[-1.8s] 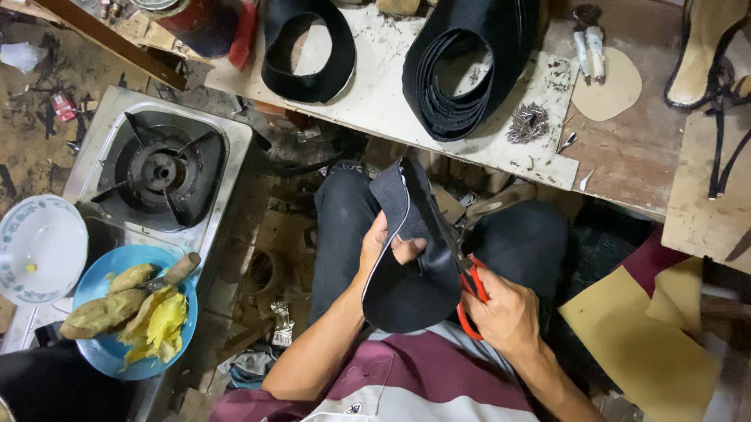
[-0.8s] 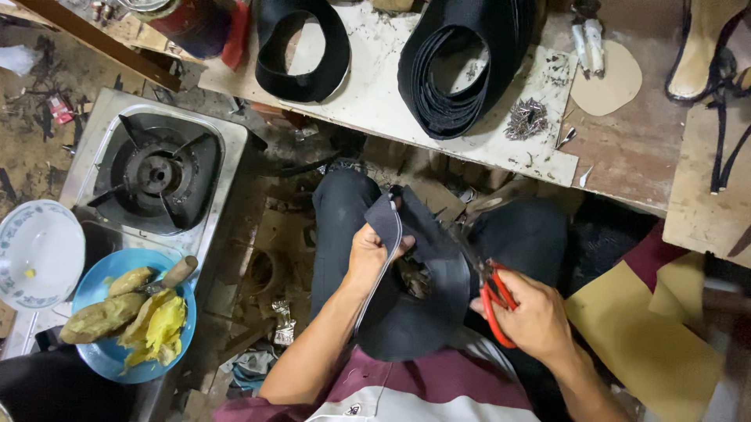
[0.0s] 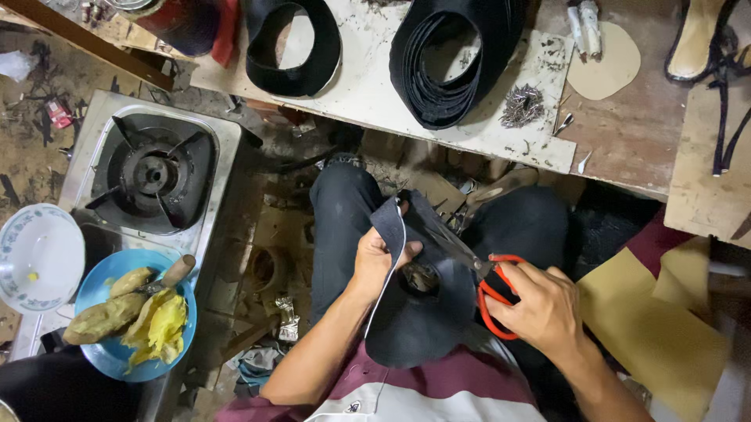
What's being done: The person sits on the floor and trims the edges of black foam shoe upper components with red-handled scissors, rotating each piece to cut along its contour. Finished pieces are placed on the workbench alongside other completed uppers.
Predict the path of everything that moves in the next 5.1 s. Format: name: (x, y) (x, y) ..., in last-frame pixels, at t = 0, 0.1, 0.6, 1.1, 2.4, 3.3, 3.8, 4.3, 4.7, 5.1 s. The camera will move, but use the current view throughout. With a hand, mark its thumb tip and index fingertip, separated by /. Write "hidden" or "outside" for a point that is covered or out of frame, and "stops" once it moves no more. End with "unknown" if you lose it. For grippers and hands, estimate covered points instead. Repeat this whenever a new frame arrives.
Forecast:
red-handled scissors: (483, 271) (482, 270) (486, 272) (480, 265) (477, 268) (494, 260) (494, 259) (493, 264) (475, 253) (507, 192)
black foam shoe upper: (417, 287) (416, 291) (401, 275) (417, 293) (412, 289) (375, 199) (382, 200) (393, 206) (395, 202) (464, 296)
left hand: (420, 249)/(407, 208) (421, 249)/(407, 210) (403, 239)/(388, 200) (420, 254)/(411, 217) (418, 248)/(419, 232) (411, 266)/(415, 209) (406, 267)/(412, 211) (405, 267)/(413, 215) (418, 235)/(404, 200) (396, 249)/(406, 244)
right hand: (485, 295)/(498, 267) (485, 296)/(496, 266) (481, 301)/(500, 269) (484, 294)/(491, 266) (480, 289)/(487, 268) (493, 298)/(512, 257) (501, 292)/(514, 251) (498, 295)/(513, 256) (431, 288)/(470, 256) (483, 218)/(490, 184)

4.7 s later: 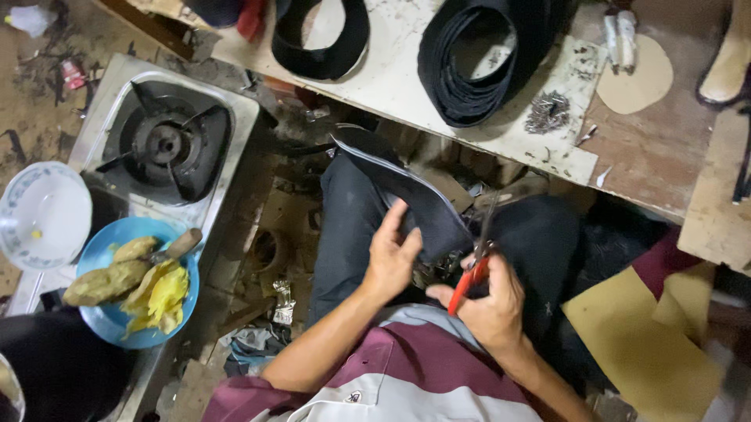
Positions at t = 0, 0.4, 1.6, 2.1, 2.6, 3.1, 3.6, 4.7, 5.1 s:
red-handled scissors: (480, 256) (520, 198) (471, 235) (477, 278) (470, 273) (471, 271) (466, 265) stops
black foam shoe upper: (405, 197) (465, 297) (399, 216) (373, 230) (363, 228) (366, 227) (387, 235) (373, 247) (368, 250)
left hand: (424, 232)/(414, 196) (401, 243)/(412, 240) (418, 244)/(395, 193) (405, 230)/(372, 178) (398, 230)/(362, 180) (402, 228)/(364, 180) (416, 242)/(381, 189) (401, 222)/(388, 187) (400, 226)/(384, 191)
right hand: (432, 286)/(475, 258) (492, 222)/(503, 189) (460, 264)/(472, 247) (465, 310)/(494, 285) (459, 304)/(487, 275) (461, 299)/(487, 274) (460, 291)/(483, 264) (456, 295)/(480, 269) (451, 292)/(476, 265)

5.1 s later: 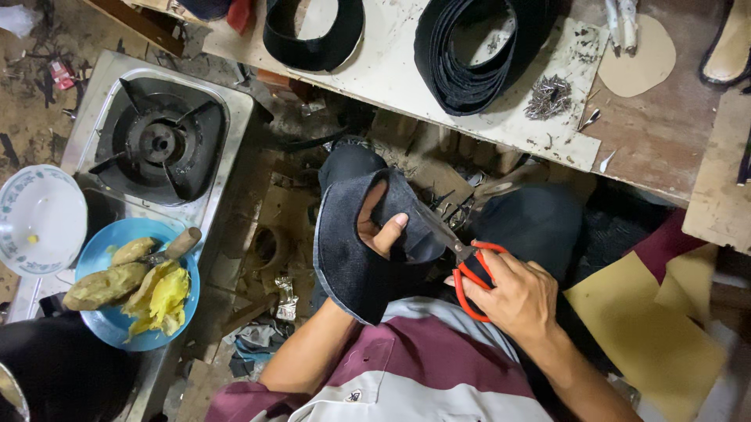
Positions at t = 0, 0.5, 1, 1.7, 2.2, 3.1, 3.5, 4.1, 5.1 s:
right hand: (455, 283)/(479, 255) (447, 283)/(475, 254) (449, 283)/(476, 256) (448, 279)/(475, 246) (454, 280)/(479, 246) (453, 285)/(477, 263) (451, 286)/(476, 258) (449, 290)/(476, 265) (448, 275)/(471, 242)

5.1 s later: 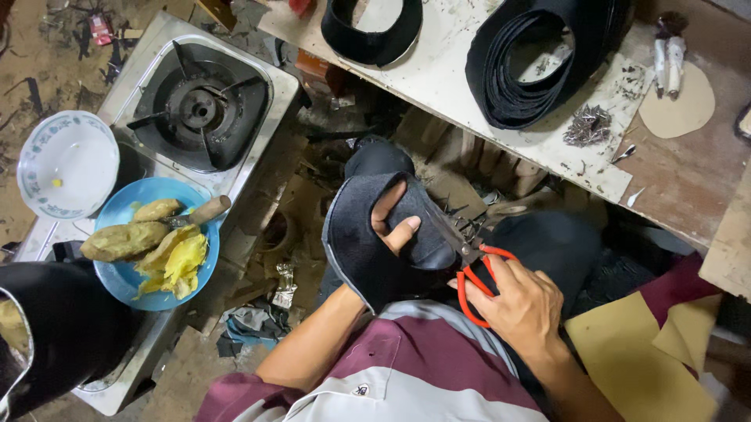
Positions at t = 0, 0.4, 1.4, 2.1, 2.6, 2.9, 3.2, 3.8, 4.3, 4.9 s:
red-handled scissors: (469, 256) (467, 252) (468, 273) (462, 239) (555, 241) (564, 234) (481, 270) (471, 264) (464, 252) (494, 228)
black foam shoe upper: (378, 238) (380, 246) (393, 232) (431, 241) (532, 227) (441, 185) (433, 173) (375, 209) (382, 177) (382, 177)
black foam shoe upper: (371, 21) (371, 21) (371, 21) (371, 21) (371, 21) (371, 21) (371, 21) (371, 21) outside (463, 85)
left hand: (415, 223)/(405, 187) (422, 232)/(413, 198) (422, 225)/(416, 192) (416, 242)/(424, 214) (423, 227)/(438, 192) (395, 194)/(393, 168) (399, 196)/(403, 151) (380, 287)/(397, 278) (381, 42)/outside (412, 131)/(411, 99)
right hand: (459, 283)/(486, 255) (458, 283)/(484, 256) (444, 295)/(470, 278) (438, 272)/(444, 246) (583, 227)/(552, 233) (535, 247)/(536, 234) (463, 294)/(474, 265) (457, 282)/(462, 263) (449, 273)/(457, 255) (469, 256)/(500, 224)

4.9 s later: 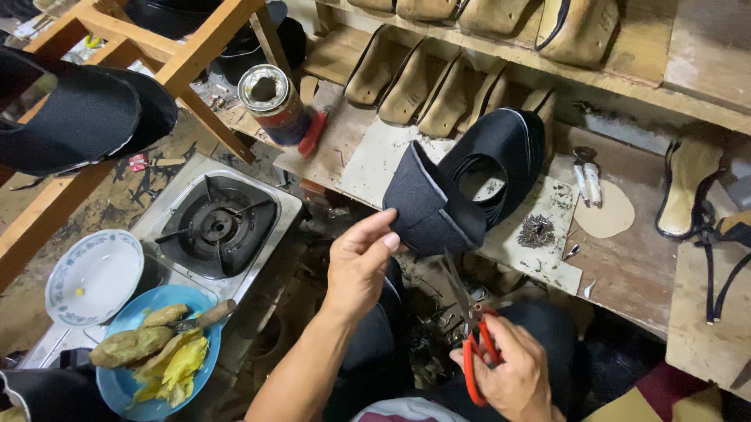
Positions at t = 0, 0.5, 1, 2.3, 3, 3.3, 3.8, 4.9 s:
red-handled scissors: (474, 322) (496, 316) (498, 314) (514, 308) (522, 316) (515, 314) (524, 351) (550, 345)
black foam shoe upper: (429, 205) (437, 241) (429, 244) (479, 295) (468, 307) (465, 311) (431, 342) (352, 129)
left hand: (393, 239)/(392, 214) (410, 268)/(403, 247) (409, 274)/(401, 258) (434, 307)/(432, 290) (426, 303)/(427, 302) (435, 320)/(442, 296) (427, 333)/(459, 285) (350, 208)/(363, 184)
right hand: (455, 352)/(478, 318) (479, 345)/(516, 310) (494, 348)/(526, 306) (461, 321)/(494, 308) (470, 329)/(492, 312) (473, 341)/(488, 338) (517, 381)/(545, 335) (537, 366)/(557, 345)

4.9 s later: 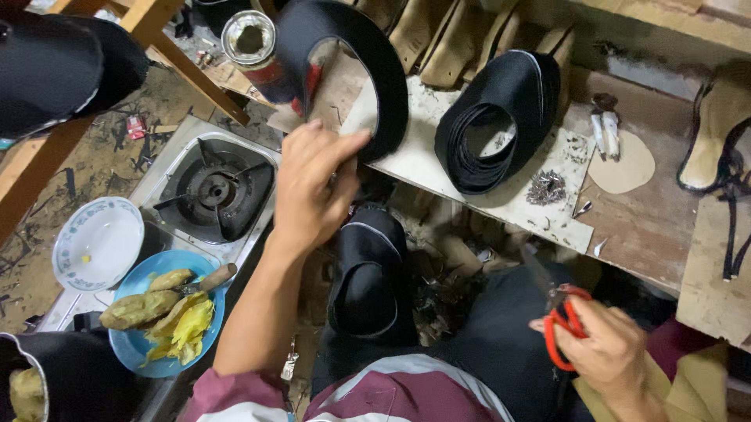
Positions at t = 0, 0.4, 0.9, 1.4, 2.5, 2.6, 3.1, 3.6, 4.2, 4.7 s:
red-handled scissors: (555, 302) (516, 307) (504, 304) (506, 304) (505, 316) (508, 317) (499, 267) (543, 288) (576, 353) (534, 336)
black foam shoe upper: (368, 272) (368, 272) (371, 267) (360, 106) (355, 100) stops
black foam shoe upper: (346, 80) (358, 106) (356, 106) hidden hidden hidden hidden hidden hidden hidden
black foam shoe upper: hidden hidden hidden hidden (403, 197) (371, 265) (402, 274) (425, 221) (636, 192) (636, 192)
left hand: (347, 167)/(359, 141) (351, 156)/(358, 124) (363, 348)/(373, 324) (367, 142)/(372, 122) (426, 226)/(427, 216) (425, 241)/(427, 225) (435, 273)/(439, 260) (430, 268)/(429, 254) (514, 229)/(518, 193) (439, 224)/(447, 202)
right hand: (541, 323)/(562, 302) (513, 328)/(525, 311) (501, 325)/(510, 314) (498, 326)/(505, 312) (492, 330)/(501, 322) (492, 329)/(494, 322) (469, 295)/(479, 285) (509, 301)/(514, 301) (541, 349)/(541, 355) (503, 338)/(506, 338)

